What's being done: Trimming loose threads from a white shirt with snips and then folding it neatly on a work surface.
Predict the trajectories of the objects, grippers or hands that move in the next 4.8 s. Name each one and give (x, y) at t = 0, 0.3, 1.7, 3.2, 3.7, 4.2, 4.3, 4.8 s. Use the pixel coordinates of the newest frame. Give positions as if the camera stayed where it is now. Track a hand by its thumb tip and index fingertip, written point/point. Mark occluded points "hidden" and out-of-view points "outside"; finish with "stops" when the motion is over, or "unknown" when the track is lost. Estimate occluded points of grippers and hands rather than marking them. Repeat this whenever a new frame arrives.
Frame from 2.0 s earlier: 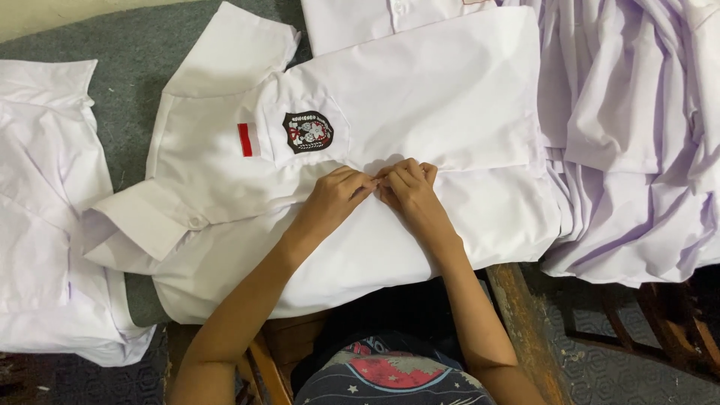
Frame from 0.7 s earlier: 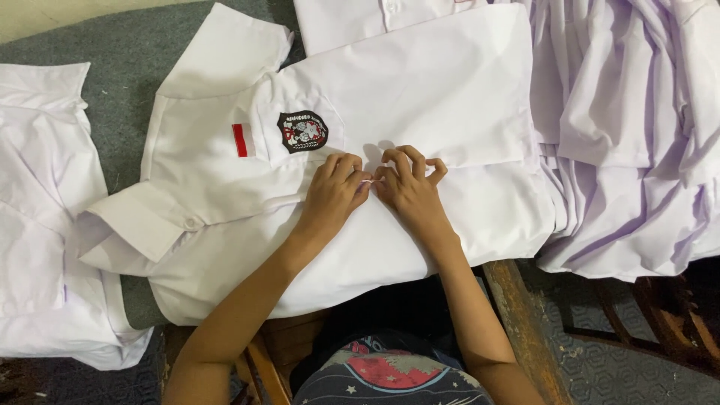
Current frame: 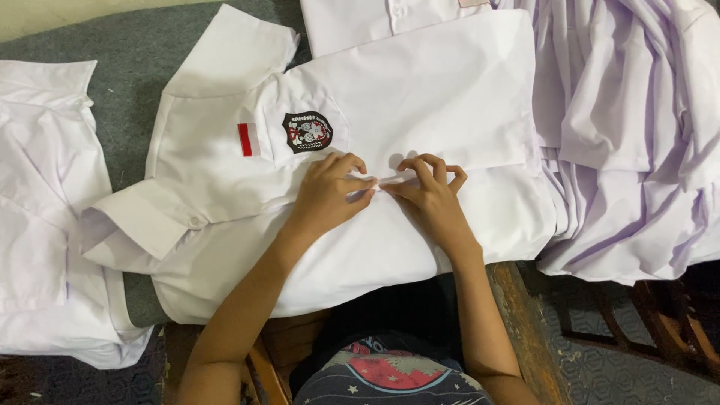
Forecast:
left hand: (372, 189)/(367, 190) (364, 182)/(356, 189) (248, 175)/(248, 142) (195, 178)/(173, 156) (443, 180)/(443, 167) (431, 166)/(435, 170) (434, 160)/(436, 170) (439, 166)/(437, 171)
right hand: (397, 195)/(392, 190) (437, 184)/(432, 169) (521, 145)/(511, 145) (433, 220)/(432, 225) (456, 182)/(457, 178) (455, 177)/(455, 173) (454, 177)/(453, 173) (450, 173)/(456, 172)

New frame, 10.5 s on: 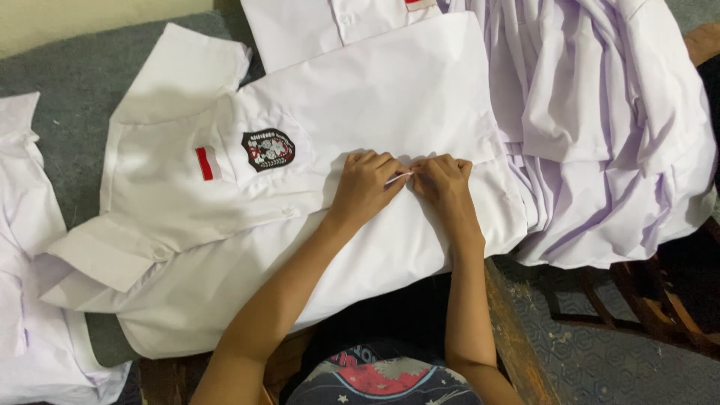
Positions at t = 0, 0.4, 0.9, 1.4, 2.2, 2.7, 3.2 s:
left hand: (406, 178)/(403, 173) (404, 178)/(404, 173) (408, 178)/(406, 171) (410, 192)/(410, 184) (200, 282)/(184, 269) (214, 249)/(205, 220) (219, 249)/(210, 217)
right hand: (412, 174)/(412, 174) (414, 174)/(417, 175) (415, 177)/(415, 176) (465, 183)/(458, 182) (509, 140)/(509, 134) (491, 128)/(506, 112) (487, 140)/(494, 122)

